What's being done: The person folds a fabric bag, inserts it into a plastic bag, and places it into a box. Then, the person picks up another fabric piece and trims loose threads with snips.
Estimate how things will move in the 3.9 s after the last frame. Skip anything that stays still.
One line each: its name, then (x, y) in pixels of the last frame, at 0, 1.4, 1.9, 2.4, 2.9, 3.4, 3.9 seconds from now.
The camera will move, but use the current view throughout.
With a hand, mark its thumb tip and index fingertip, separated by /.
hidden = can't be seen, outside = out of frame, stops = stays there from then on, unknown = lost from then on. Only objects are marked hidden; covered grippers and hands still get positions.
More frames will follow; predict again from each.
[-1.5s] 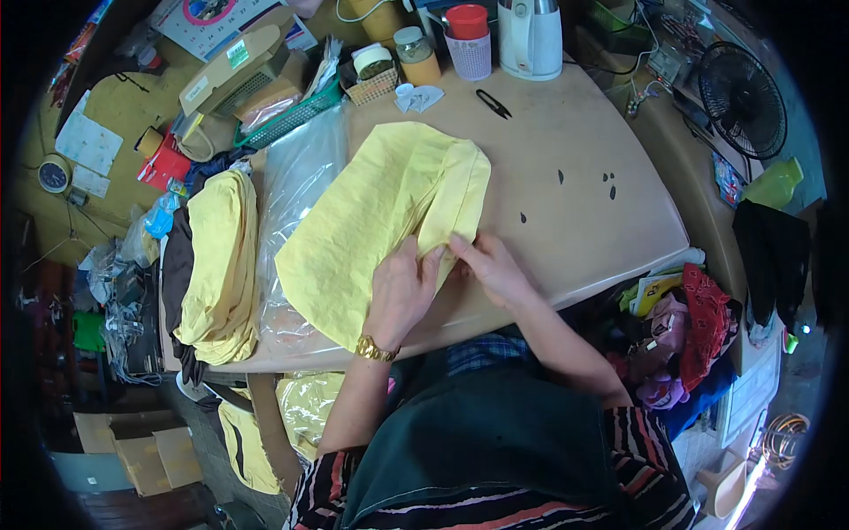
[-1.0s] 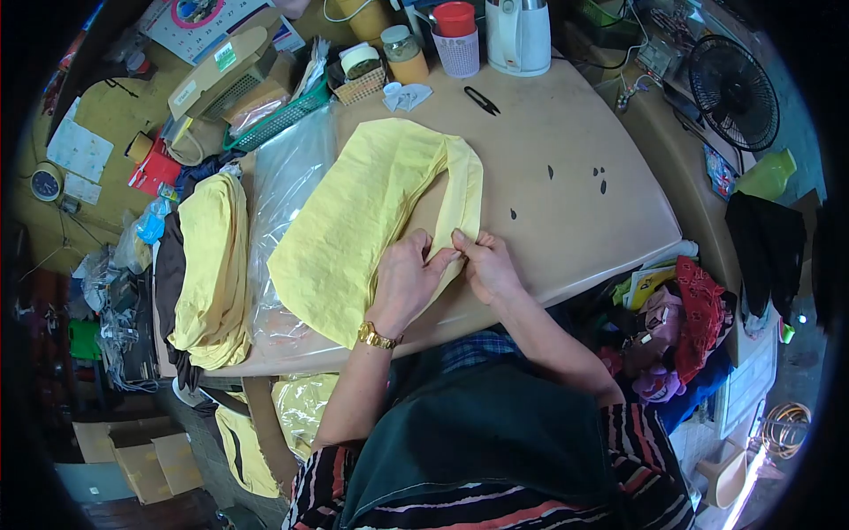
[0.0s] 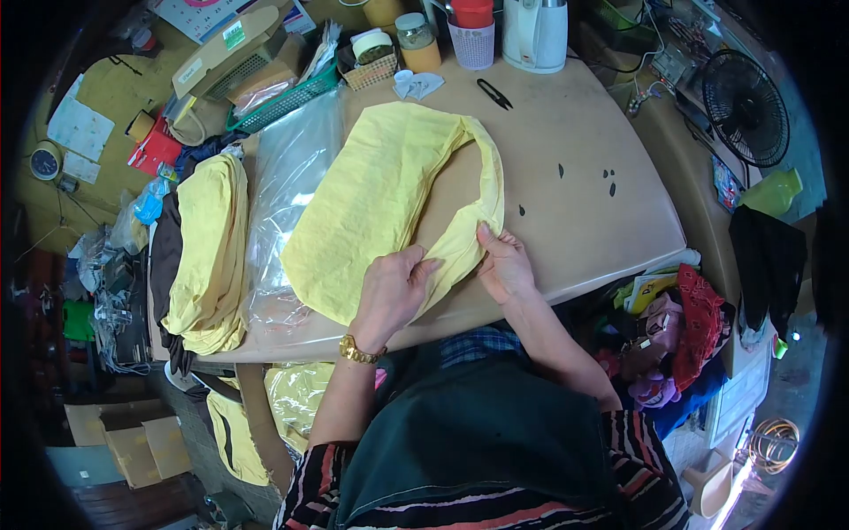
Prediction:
yellow fabric shoulder bag: (369, 205) (388, 205) (447, 208) (487, 203) (465, 240) (449, 264) (435, 229)
left hand: (437, 265)/(421, 269) (453, 262)/(437, 272) (447, 245)/(426, 221) (378, 248)/(391, 227) (422, 331)/(414, 284) (340, 195)/(369, 189) (333, 222)/(357, 201)
right hand: (483, 222)/(475, 219) (488, 222)/(486, 227) (466, 327)/(473, 276) (568, 272)/(564, 254) (562, 267)/(562, 230) (516, 138)/(485, 165) (543, 124)/(507, 140)

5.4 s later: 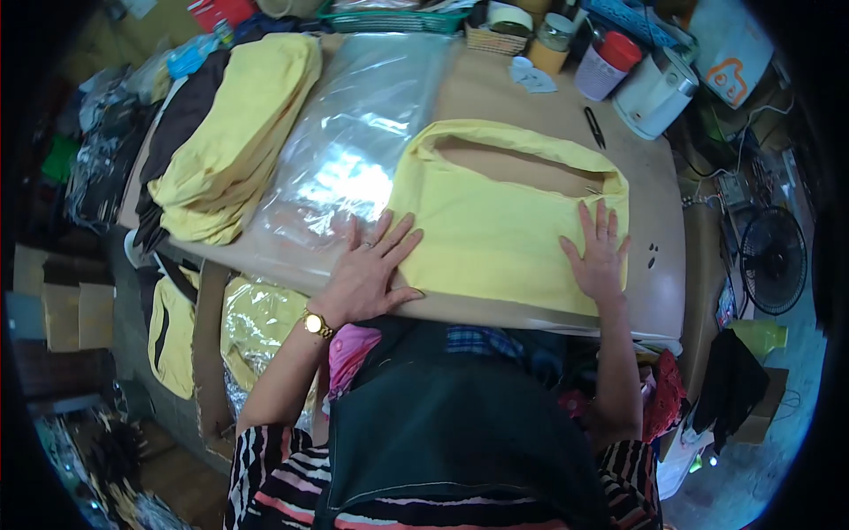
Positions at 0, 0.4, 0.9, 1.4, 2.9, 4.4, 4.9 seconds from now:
yellow fabric shoulder bag: (504, 232) (530, 216) stops
clear plastic bag: hidden (337, 145) (329, 138) (347, 139) (176, 332) (419, 341) (431, 327)
left hand: (414, 291)/(419, 236) (293, 227)/(282, 214) (358, 185)/(335, 146) (317, 167)/(315, 155) (102, 467)/(91, 466) (409, 234)/(417, 246) (455, 243)/(470, 274)
right hand: (562, 240)/(582, 203) (347, 248)/(354, 189) (306, 253)/(290, 245) (330, 249)/(315, 216) (301, 168)/(317, 161) (478, 266)/(488, 269) (430, 290)/(447, 298)

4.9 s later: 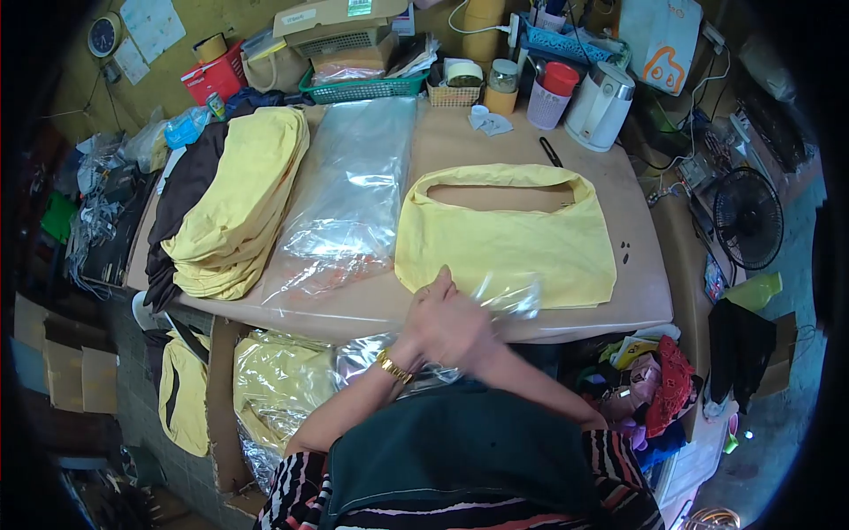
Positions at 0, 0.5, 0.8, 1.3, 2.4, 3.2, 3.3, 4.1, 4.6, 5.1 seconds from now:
clear plastic bag: (431, 342) (449, 336) (440, 357) (461, 349) (439, 314) (423, 312) (438, 304) (428, 316) (418, 306) (428, 274)
left hand: (440, 268)/(457, 291) (430, 273)/(427, 280) (455, 333)/(445, 346) (418, 338)/(412, 348) (304, 220)/(329, 214) (350, 240)/(360, 244) (335, 242)/(352, 252) (301, 218)/(312, 227) (305, 236)/(327, 229) (287, 196)/(307, 205)
right hand: (425, 310)/(440, 314) (479, 285)/(479, 293) (480, 294)/(478, 299) (518, 317)/(515, 318) (579, 325)/(569, 332) (538, 333)/(532, 333) (574, 297)/(557, 296) (543, 307)/(531, 323) (525, 373)/(509, 360) (559, 344)/(524, 330)

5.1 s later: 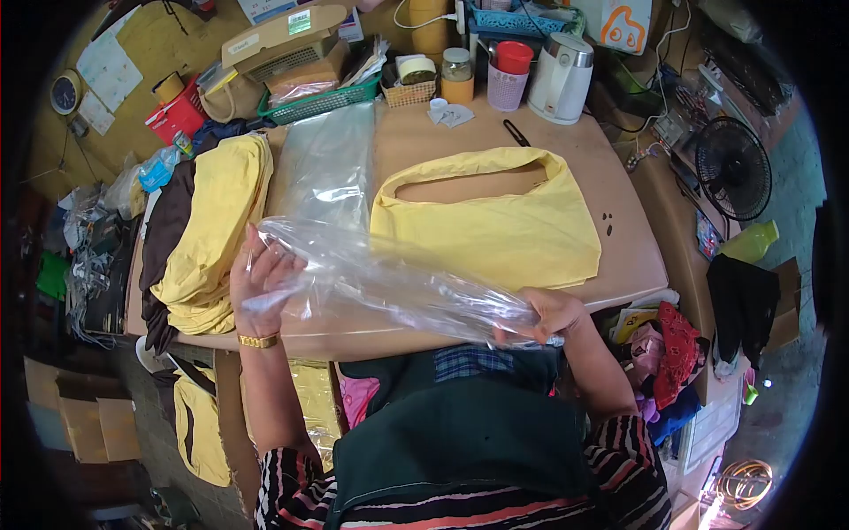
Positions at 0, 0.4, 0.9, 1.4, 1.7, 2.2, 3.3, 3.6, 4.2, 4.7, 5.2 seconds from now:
yellow fabric shoulder bag: (486, 231) (486, 231) (506, 237) (506, 235) (501, 233) (478, 255) (400, 265) (435, 273) (454, 278) (520, 276) (452, 208)
clear plastic bag: (391, 285) (462, 307) (380, 144) (411, 179) (383, 171) (375, 194) (292, 186) (351, 199) (331, 209) (326, 191) (373, 113)
left hand: (247, 230)/(266, 236) (341, 354)/(343, 334) (465, 256)/(440, 239) (473, 276)/(449, 255) (467, 253)/(431, 229) (474, 281)/(427, 247) (351, 237)/(318, 206) (428, 279)/(429, 260) (353, 266)/(418, 244) (303, 240)/(304, 190) (366, 174)/(410, 89)
right hand: (540, 335)/(505, 323) (610, 286)/(580, 259) (455, 263)/(456, 221) (525, 266)/(544, 225) (516, 268)/(547, 233) (568, 305)/(555, 293) (402, 265)/(384, 248) (435, 233)/(434, 224) (416, 251)/(415, 242) (528, 249)/(535, 245) (498, 193)/(489, 172)

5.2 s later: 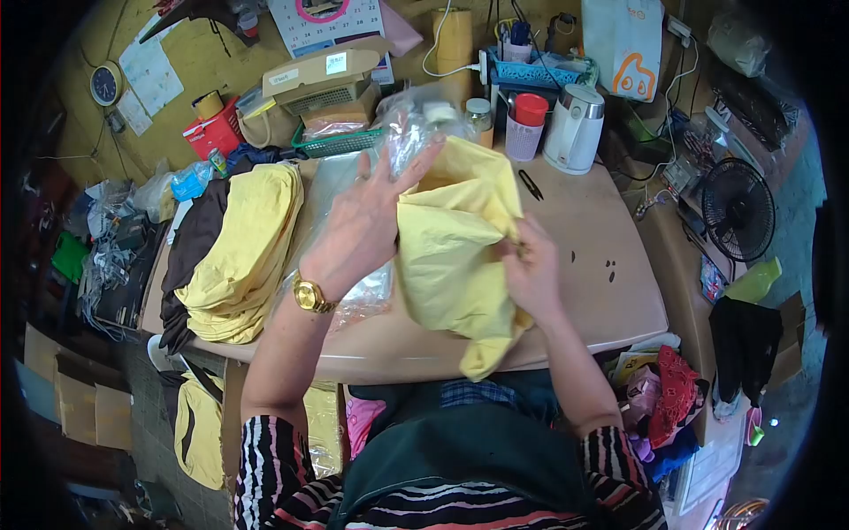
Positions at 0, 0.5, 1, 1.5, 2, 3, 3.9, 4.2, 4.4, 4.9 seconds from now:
yellow fabric shoulder bag: (460, 252) (459, 236) (395, 211) (357, 222) (502, 251) (466, 327) (535, 275) (534, 263) (532, 264) (527, 276)
clear plastic bag: (398, 166) (382, 199) (381, 211) (365, 222) (479, 254) (473, 319) (539, 294) (537, 286) (532, 286) (534, 301)
left hand: (389, 217)/(430, 147) (383, 268)/(436, 214) (425, 311)/(472, 278) (452, 328)/(494, 289) (481, 363)/(493, 302) (507, 218)/(503, 192) (455, 313)/(415, 267) (489, 344)/(464, 290) (466, 321)/(464, 293) (486, 372)/(493, 356)
right hand: (501, 241)/(495, 221) (480, 206)/(472, 186) (453, 193)/(439, 188) (392, 184)/(390, 177) (489, 205)/(493, 179) (411, 313)/(410, 255) (478, 269)/(492, 235) (476, 247)/(499, 214) (468, 243)/(479, 206) (458, 281)/(468, 239)

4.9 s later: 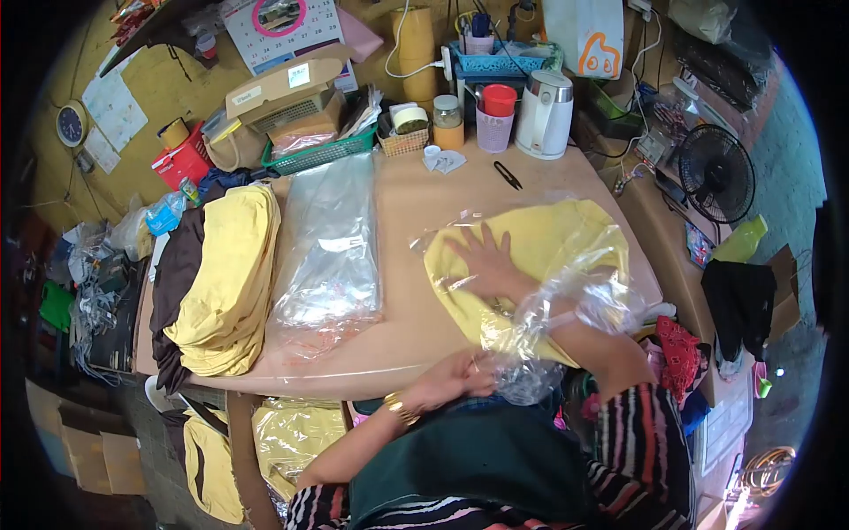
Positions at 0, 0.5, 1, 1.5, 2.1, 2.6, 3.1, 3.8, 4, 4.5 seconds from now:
yellow fabric shoulder bag: (517, 268) (528, 292) (502, 304) (484, 303) (467, 288) (463, 289) (458, 293) (371, 269) (372, 293) (382, 293)
clear plastic bag: (528, 291) (532, 304) (514, 308) (506, 305) (497, 291) (491, 294) (487, 299) (434, 249) (445, 274) (449, 271)
left hand: (491, 370)/(495, 353) (476, 351)/(488, 358) (436, 358)/(444, 362) (416, 352)/(420, 348) (398, 336)/(389, 344) (389, 326)/(392, 333) (393, 330)/(392, 328) (307, 330)/(312, 327) (322, 365)/(326, 366) (419, 300)/(394, 262)

